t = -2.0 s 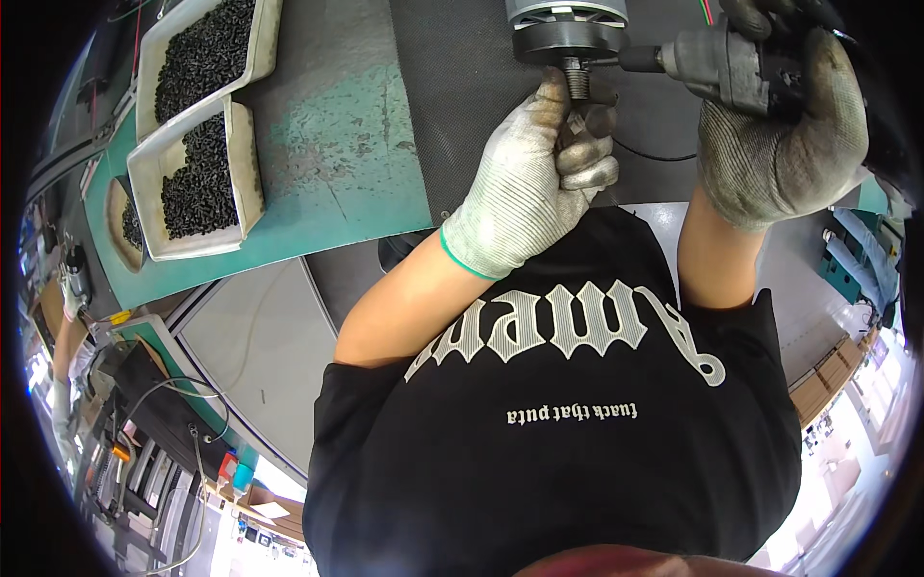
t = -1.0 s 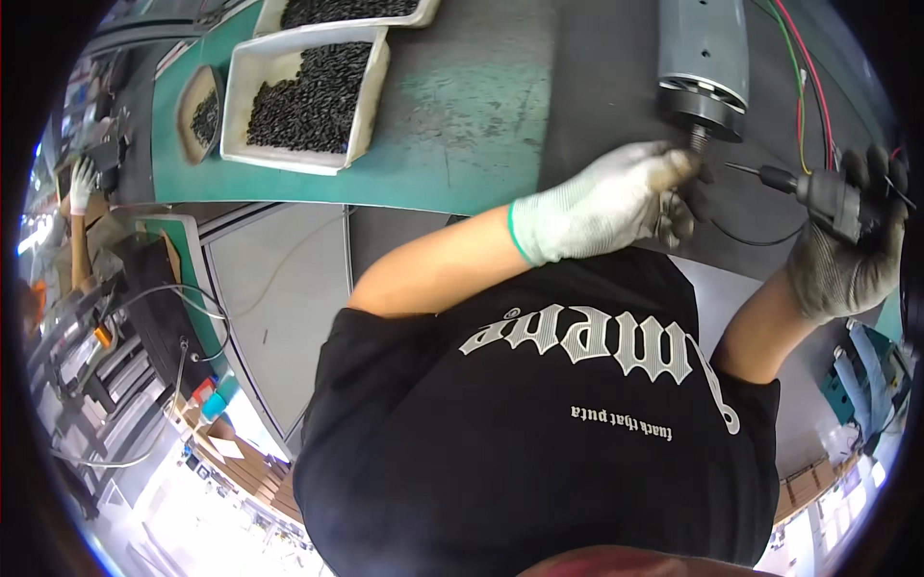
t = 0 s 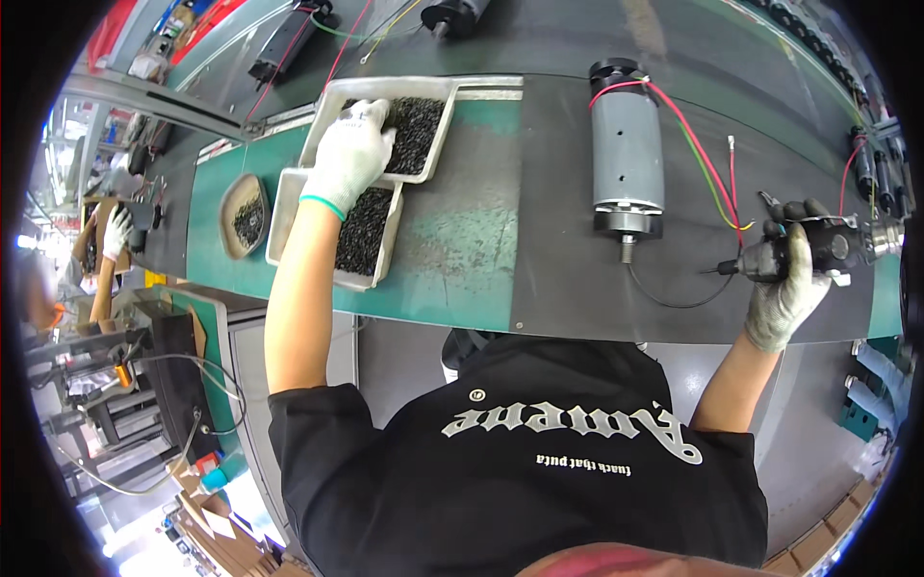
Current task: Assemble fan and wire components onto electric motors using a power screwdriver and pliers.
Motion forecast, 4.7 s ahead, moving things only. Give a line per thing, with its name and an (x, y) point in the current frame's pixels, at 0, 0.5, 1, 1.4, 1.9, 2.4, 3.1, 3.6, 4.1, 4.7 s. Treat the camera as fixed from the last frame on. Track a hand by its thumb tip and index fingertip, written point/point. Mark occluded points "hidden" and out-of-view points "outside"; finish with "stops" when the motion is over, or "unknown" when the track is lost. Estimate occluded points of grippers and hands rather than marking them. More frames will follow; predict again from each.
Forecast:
power screwdriver: (808, 250) (787, 284) (804, 303) (780, 295) (740, 247) (722, 234) (745, 237) (770, 252) (798, 273) (789, 294)
gray electric motor with wires: (627, 150) (627, 150) (627, 150) (627, 150) (628, 203) (624, 193) (659, 158) stops
left hand: (388, 124)/(382, 106) (496, 188)/(500, 185) (642, 279)/(650, 266) (645, 287)/(650, 291) (611, 239)/(640, 255) (610, 238)/(636, 254) (666, 262)/(645, 255) (343, 197)/(331, 193) (509, 252)/(522, 218) (648, 266)/(674, 287)
right hand: (796, 228)/(808, 202) (833, 274)/(830, 216) (833, 281)/(826, 224) (813, 279)/(809, 229) (771, 213)/(776, 179) (753, 187)/(757, 156) (809, 185)/(819, 183) unknown

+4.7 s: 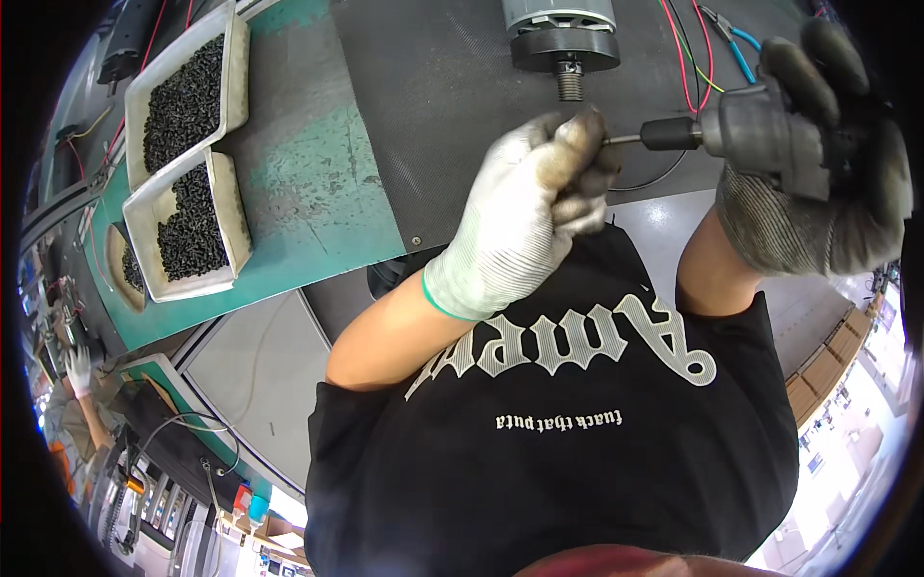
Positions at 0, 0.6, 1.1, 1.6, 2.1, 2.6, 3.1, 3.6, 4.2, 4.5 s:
power screwdriver: (808, 141) (743, 78) (699, 25) (791, 20) hidden hidden hidden hidden hidden hidden
blue-handled pliers: (732, 38) (732, 38) (732, 38) (732, 38) (732, 38) (760, 33) hidden hidden hidden outside
gray electric motor with wires: (560, 20) (563, 23) (555, 5) outside outside outside outside outside outside outside
left hand: (561, 111)/(614, 135) (566, 91)/(607, 98) (571, 73)/(607, 95) (128, 256)/(129, 247) (115, 246)/(114, 244) (105, 264)/(112, 259) unknown

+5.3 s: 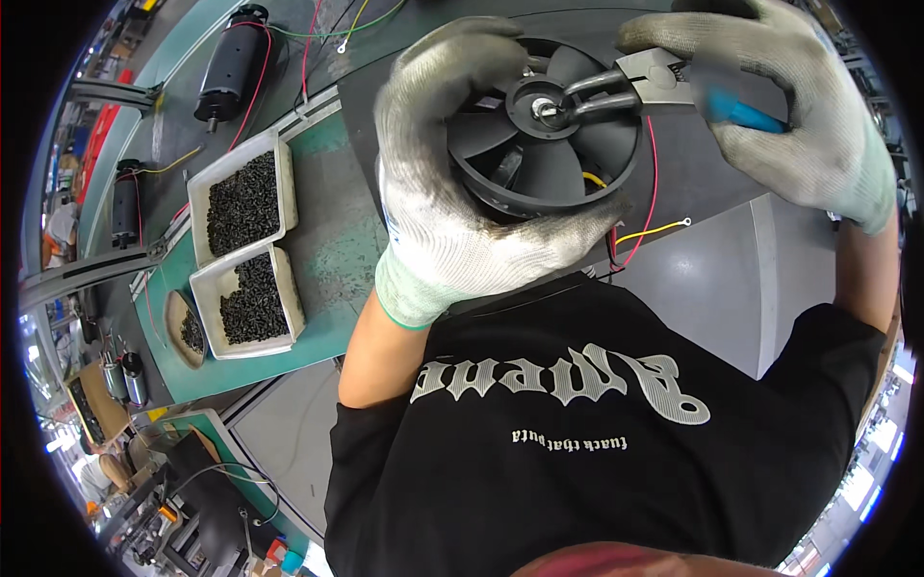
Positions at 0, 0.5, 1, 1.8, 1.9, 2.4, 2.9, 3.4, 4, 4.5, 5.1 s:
power screwdriver: outside outside outside outside outside outside outside outside outside (699, 45) (661, 150)
blue-handled pliers: (667, 81) (701, 98) (724, 148) (701, 113) stops
gray electric motor with wires: (546, 127) (585, 127) (586, 153) (582, 91) (568, 69) outside outside stops
gray electric motor with wires: outside outside outside outside outside outside (505, 2) (508, 101) stops
left hand: (596, 204)/(510, 46) (620, 213)/(565, 71) (641, 244)/(607, 108) (591, 233)/(568, 135) (506, 292)/(497, 236) (287, 391)/(300, 377) (245, 323)/(238, 316) (252, 178)/(242, 173) (246, 196)/(236, 183) (243, 189)/(236, 182) (228, 202)/(225, 192)
right hand: (833, 155)/(809, 104) (540, 132)/(460, 48) (709, 171)/(667, 97) (546, 157)/(537, 112) (557, 60)/(554, 40) outside (516, 16)/outside (581, 99)/(585, 72) (710, 14)/outside (678, 50)/(662, 8) (710, 125)/(673, 40)

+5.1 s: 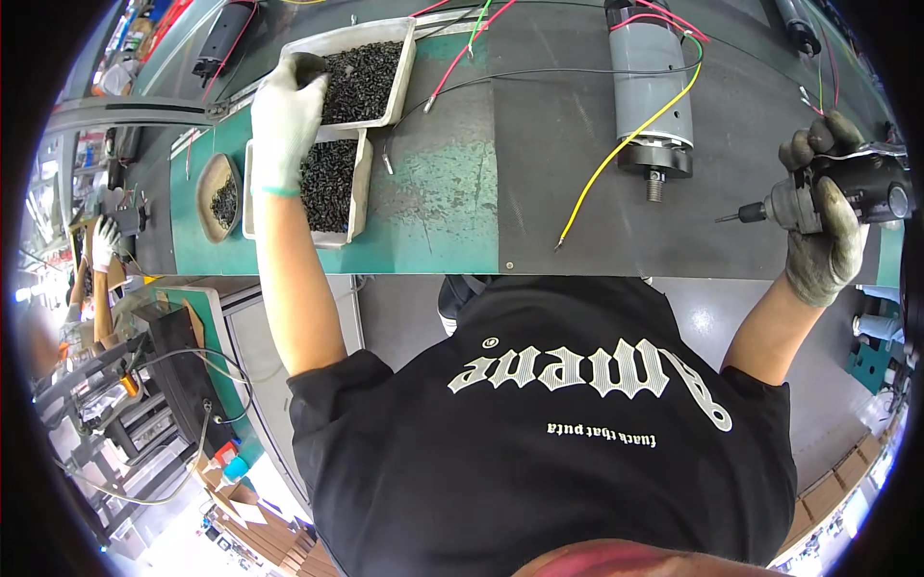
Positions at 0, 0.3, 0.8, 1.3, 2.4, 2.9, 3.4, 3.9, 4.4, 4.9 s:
power screwdriver: (837, 195) (874, 225) (875, 228) (812, 241) (759, 171) (781, 147) (803, 176) (831, 190) (832, 190) (840, 263)
gray electric motor with wires: (651, 84) (651, 84) (651, 84) (651, 84) (601, 131) (602, 96) (640, 84) stops
left hand: (326, 71)/(324, 62) (538, 102)/(598, 105) (626, 141)/(674, 165) (663, 217)/(670, 259) (611, 181)/(645, 199) (629, 184)/(633, 205) (416, 252)/(408, 233) (280, 183)/(271, 175) (285, 166)/(275, 154) (640, 215)/(675, 211)
right hand: (835, 197)/(825, 113) (893, 235)/(875, 148) (895, 241)/(880, 160) (870, 238)/(864, 162) (770, 129)/(771, 83) (813, 132)/(797, 95) (841, 134)/(842, 139) (816, 170)/(828, 142) (823, 170)/(833, 138) (866, 203)/(861, 143)

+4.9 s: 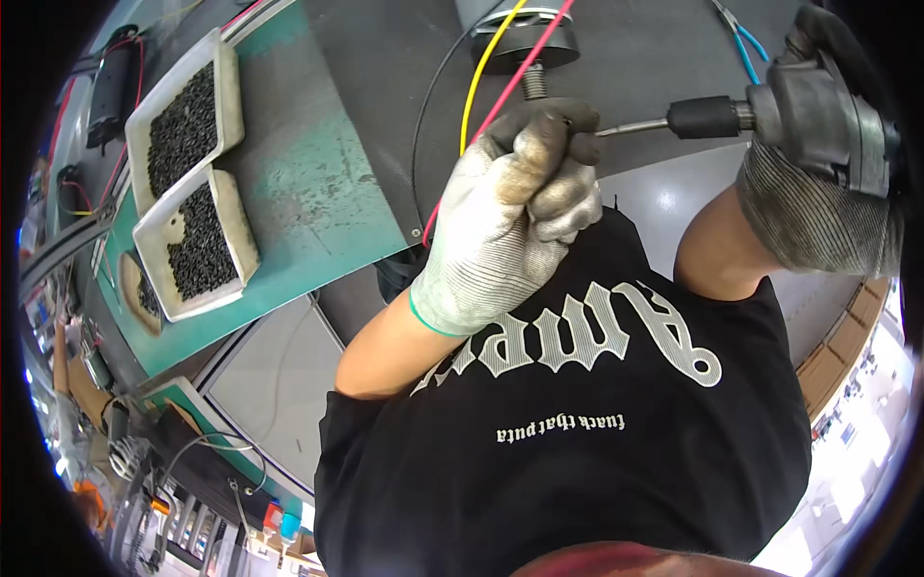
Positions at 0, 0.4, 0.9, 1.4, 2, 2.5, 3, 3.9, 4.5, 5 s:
power screwdriver: (837, 127) (811, 127) (708, 36) (745, 65) (718, 43) (782, 13) hidden hidden hidden hidden
blue-handled pliers: (741, 36) (741, 36) (741, 36) (741, 36) (741, 36) (741, 36) (741, 36) (767, 22) hidden hidden
gray electric motor with wires: (517, 20) (517, 20) (523, 18) (532, 30) (548, 28) outside stops
left hand: (540, 127)/(593, 104) (583, 147)/(601, 142) (521, 83)/(556, 87) (540, 95)/(567, 93) (553, 95)/(575, 90) (298, 290)/(301, 271) (137, 277)/(129, 272) (108, 269)/(113, 259) outside outside

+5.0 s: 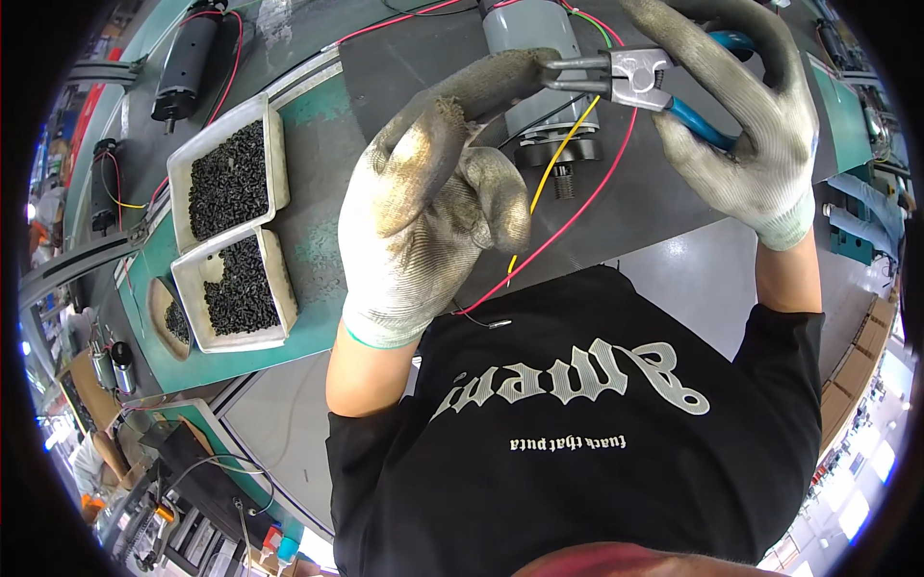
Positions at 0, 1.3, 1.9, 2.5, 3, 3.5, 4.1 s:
blue-handled pliers: (650, 79) (633, 19) (758, 101) (683, 64) stops
gray electric motor with wires: (543, 87) (526, 76) (628, 109) (635, 154) outside outside hidden
gray electric motor with wires: outside outside outside outside outside outside (517, 1)
left hand: (414, 116)/(499, 63) outside (670, 218)/(684, 45) (680, 228)/(697, 57) (594, 237)/(581, 167) (204, 310)/(208, 302) (199, 182)/(186, 176)
right hand: (676, 125)/(646, 12) (646, 58)/(613, 34) (825, 110)/(770, 10) (674, 139)/(704, 80) outside outside (509, 12)/outside

